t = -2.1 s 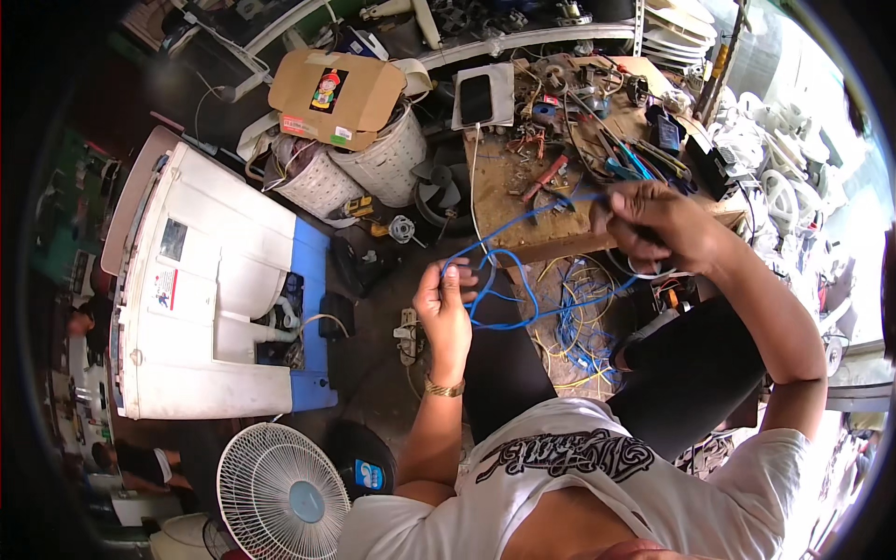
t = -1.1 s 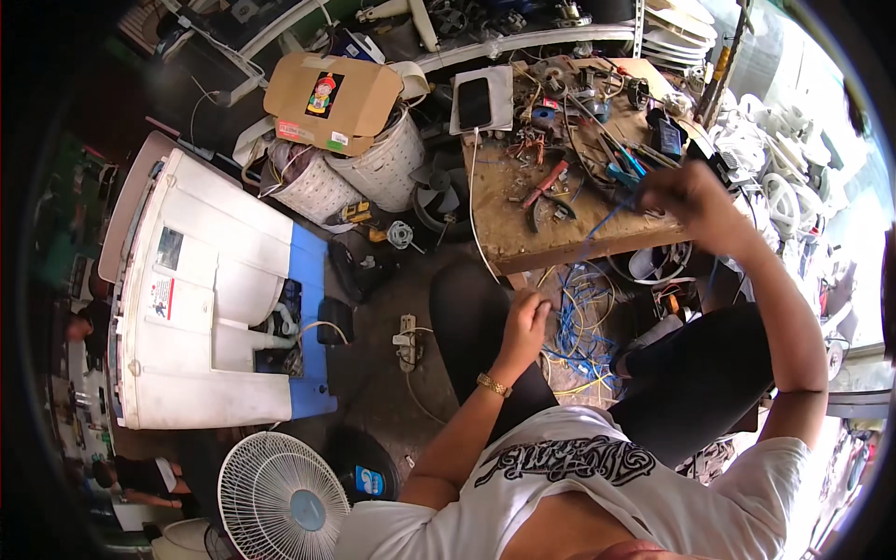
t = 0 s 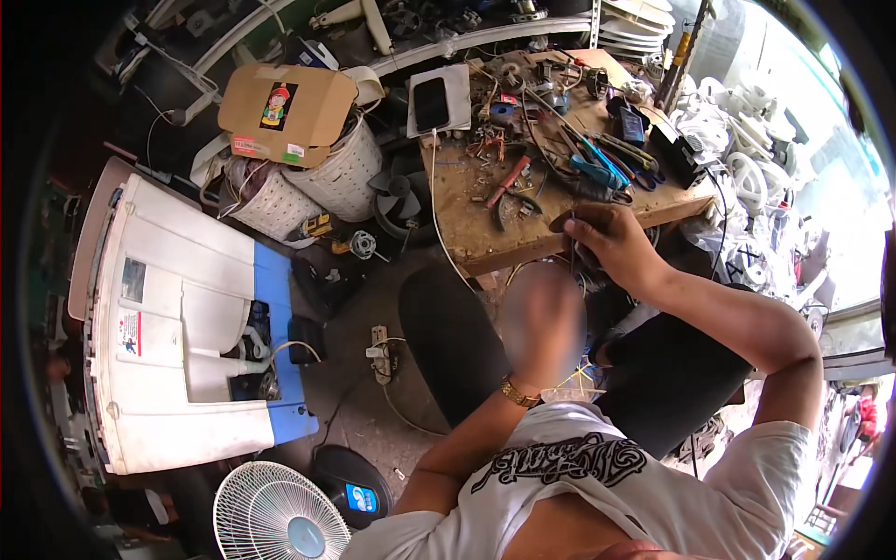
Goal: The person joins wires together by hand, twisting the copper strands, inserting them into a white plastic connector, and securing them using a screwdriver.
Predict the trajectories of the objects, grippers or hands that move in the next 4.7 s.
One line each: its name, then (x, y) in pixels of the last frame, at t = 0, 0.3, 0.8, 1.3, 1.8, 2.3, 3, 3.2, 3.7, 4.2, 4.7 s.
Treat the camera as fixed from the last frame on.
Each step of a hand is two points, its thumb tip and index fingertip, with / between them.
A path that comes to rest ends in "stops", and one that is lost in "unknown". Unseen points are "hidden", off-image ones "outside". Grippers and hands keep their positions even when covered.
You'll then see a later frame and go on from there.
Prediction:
blue insulated wire: (574, 263) (560, 253) (526, 245) (505, 238) (503, 247) (506, 261) (529, 333) (531, 354) (532, 374) (514, 406) (518, 412)
black and yellow utility knife: (629, 150) (629, 150) (629, 150) (625, 145) (623, 143) (592, 256) (522, 381) (523, 402) (529, 417) (546, 427) (560, 424)
left hand: (568, 281)/(574, 278) (563, 274)/(569, 269) (525, 290)/(530, 279) (499, 272)/(509, 268) (491, 276)/(504, 270) (493, 290)/(503, 293) (494, 362)/(493, 367) (499, 381)/(494, 386) (498, 408)/(496, 410) (498, 430)/(498, 429) (496, 442)/(498, 439)
right hand: (566, 224)/(561, 233) (548, 201)/(546, 209) (516, 174)/(516, 174) (610, 148)/(611, 133) (621, 146)/(617, 134) (599, 224)/(589, 224) (509, 365)/(508, 355) (511, 380)/(510, 371) (517, 392)/(516, 383) (531, 395)/(531, 389) (545, 382)/(543, 381)

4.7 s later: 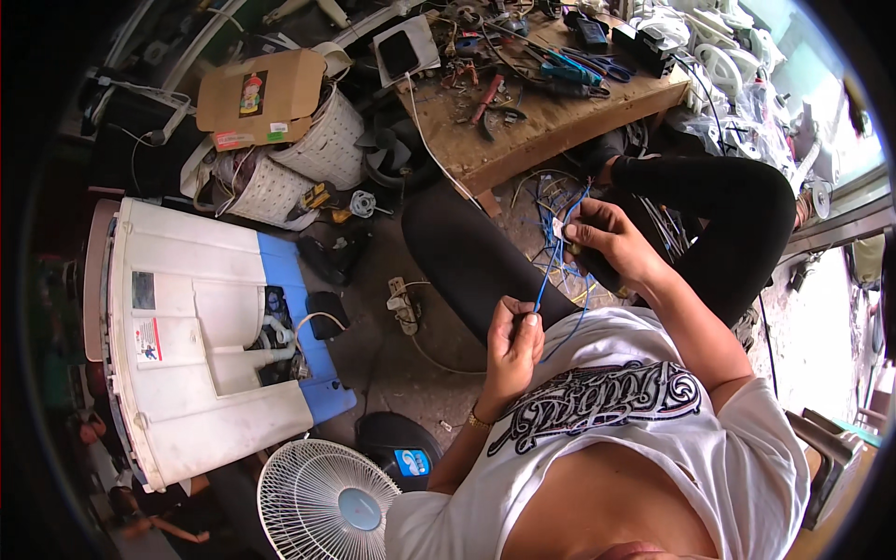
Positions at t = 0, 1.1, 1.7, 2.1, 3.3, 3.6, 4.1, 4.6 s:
blue insulated wire: (547, 273) (518, 261) (488, 252) (513, 224) (590, 161) (548, 163) (567, 162) (588, 160)
black and yellow utility knife: (594, 262) (620, 231) (601, 240) (603, 231) (590, 130) (598, 134) (606, 192) (604, 183)
left hand: (533, 315)/(535, 312) (501, 300)/(513, 299) (488, 299)/(490, 298) (504, 262)/(512, 261) (555, 241)/(569, 217) (533, 218)/(534, 213) (549, 196)/(554, 201) (562, 203)/(564, 207)
right hand: (566, 230)/(564, 231) (589, 189)/(566, 190) (602, 209)/(567, 166) (563, 230)/(552, 185) (577, 89)/(564, 93) (577, 96)/(574, 100) (589, 182)/(579, 192) (580, 195)/(571, 195)

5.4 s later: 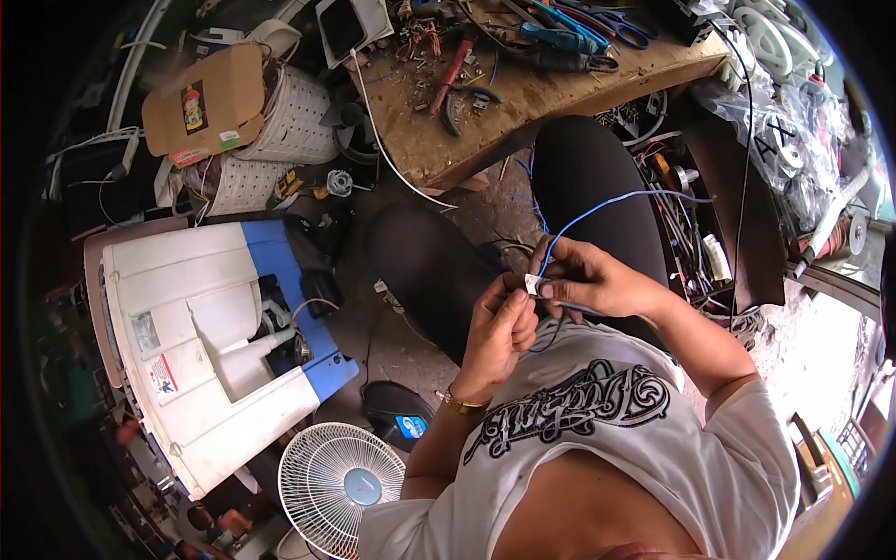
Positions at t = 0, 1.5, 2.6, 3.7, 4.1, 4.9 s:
blue insulated wire: (564, 230) (574, 250) (574, 248) (565, 253) (562, 225) (581, 207)
black and yellow utility knife: (567, 301) (579, 306) (574, 294) (607, 272) (634, 228) (686, 194)
left hand: (520, 289)/(522, 301) (524, 309)/(533, 309) (533, 286)/(544, 286) (528, 314)/(536, 314) (529, 320)/(544, 313) (547, 239)/(563, 236)
right hand: (543, 294)/(531, 281) (553, 289)/(544, 287) (554, 283)/(552, 277) (582, 230)/(573, 229) (611, 184)/(601, 188) (638, 187)/(642, 177)

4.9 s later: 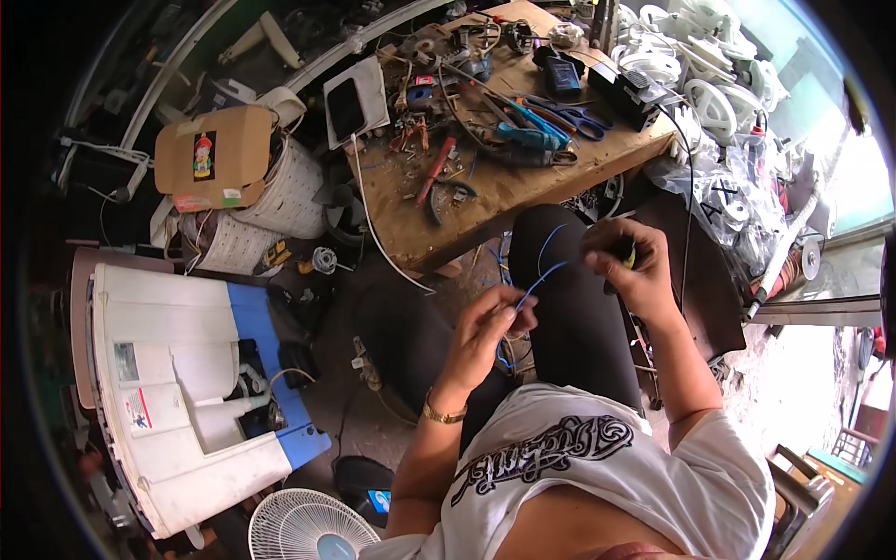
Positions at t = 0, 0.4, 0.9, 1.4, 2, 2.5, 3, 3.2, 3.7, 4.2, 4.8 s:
blue insulated wire: (539, 280) (539, 246) (538, 251) (550, 243) (552, 230) (502, 257) (570, 244) (546, 228) (505, 208) (497, 242) (535, 227)
black and yellow utility knife: (620, 260) (592, 281) (564, 291) (594, 265) (580, 263) (661, 249) (687, 136) (669, 100) (666, 103) (561, 244) (619, 215)
left hand: (513, 306)/(526, 304) (543, 270)/(552, 275) (507, 256)/(519, 255) (529, 257)/(537, 261) (541, 249)/(543, 258) (390, 238)/(406, 243) (544, 261)/(551, 255) (532, 259)/(541, 255) (515, 236)/(518, 229) (464, 219)/(472, 219) (525, 240)/(541, 237)
right hand: (582, 260)/(586, 252) (567, 275)/(565, 263) (543, 296)/(549, 271) (570, 275)/(571, 244) (570, 276)/(571, 245) (641, 247)/(647, 241) (675, 89)/(668, 101) (645, 53)/(641, 64) (623, 54)/(624, 64) (566, 248)/(558, 231) (614, 217)/(610, 207)

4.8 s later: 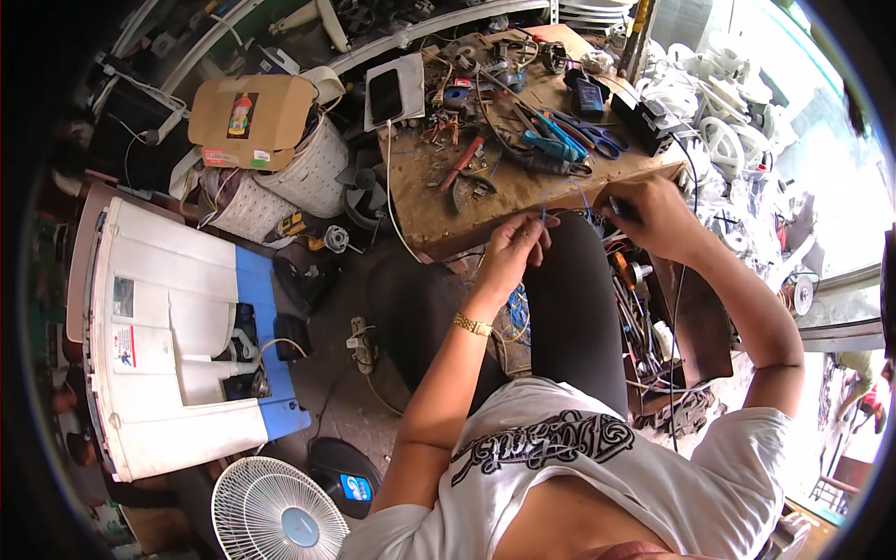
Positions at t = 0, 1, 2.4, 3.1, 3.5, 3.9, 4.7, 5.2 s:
blue insulated wire: (549, 214) (524, 215) (539, 261) (545, 261) (556, 255) (566, 213) (549, 208) (487, 227)
black and yellow utility knife: (623, 211) (564, 291) (555, 303) (585, 272) (603, 244) (578, 257) (561, 269) (619, 290)
left hand: (539, 224)/(553, 226) (501, 256)/(504, 261) (500, 322)/(500, 331) (491, 348)/(495, 351) (489, 359)/(494, 361) (497, 262)/(524, 251) (535, 241)/(536, 244) (489, 252)/(502, 251)
right hand: (619, 212)/(616, 204) (550, 267)/(536, 265) (535, 278)/(529, 273) (570, 228)/(564, 226) (590, 208)/(584, 208) (558, 227)/(546, 222) (559, 236)/(553, 242) (638, 241)/(629, 246)

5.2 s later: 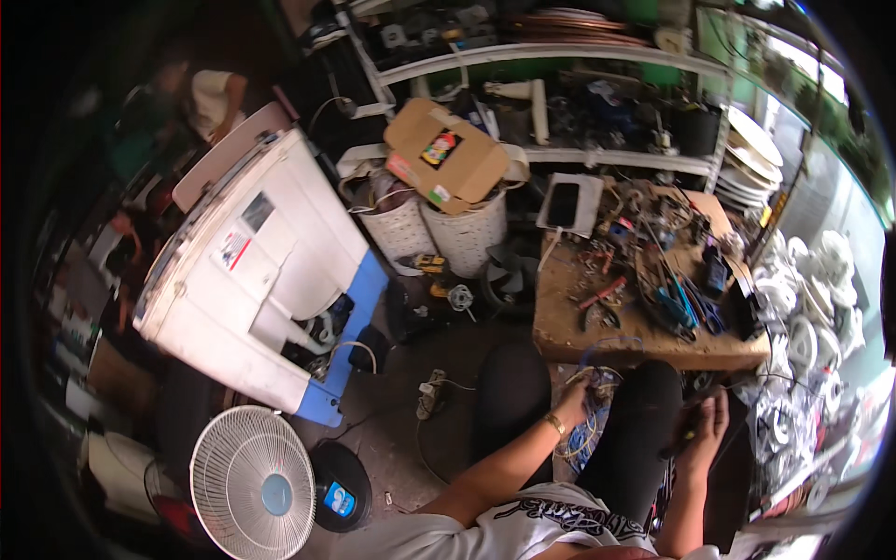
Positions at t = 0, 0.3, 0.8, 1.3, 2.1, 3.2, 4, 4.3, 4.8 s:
blue insulated wire: (595, 353) (636, 412) (624, 395) (654, 386) (659, 378) (631, 388) (628, 399) stops
black and yellow utility knife: (686, 431) (722, 399) (719, 396) (666, 440) (688, 401) (610, 445) (612, 447) (609, 446) (630, 437)
left hand: (587, 373)/(597, 377) (599, 435)/(620, 433) (591, 433)/(604, 425) (628, 414)/(641, 409) (594, 410)/(610, 397) (583, 406)/(583, 410) (583, 417)/(581, 419) (580, 421)/(579, 424) (574, 432)/(573, 434)
right hand: (713, 398)/(705, 401) (758, 368)/(753, 355) (757, 362)/(750, 351) (698, 387)/(679, 376) (700, 352)/(692, 354) (604, 412)/(600, 408) (598, 420)/(596, 409) (598, 421)/(597, 415) (627, 403)/(624, 399)

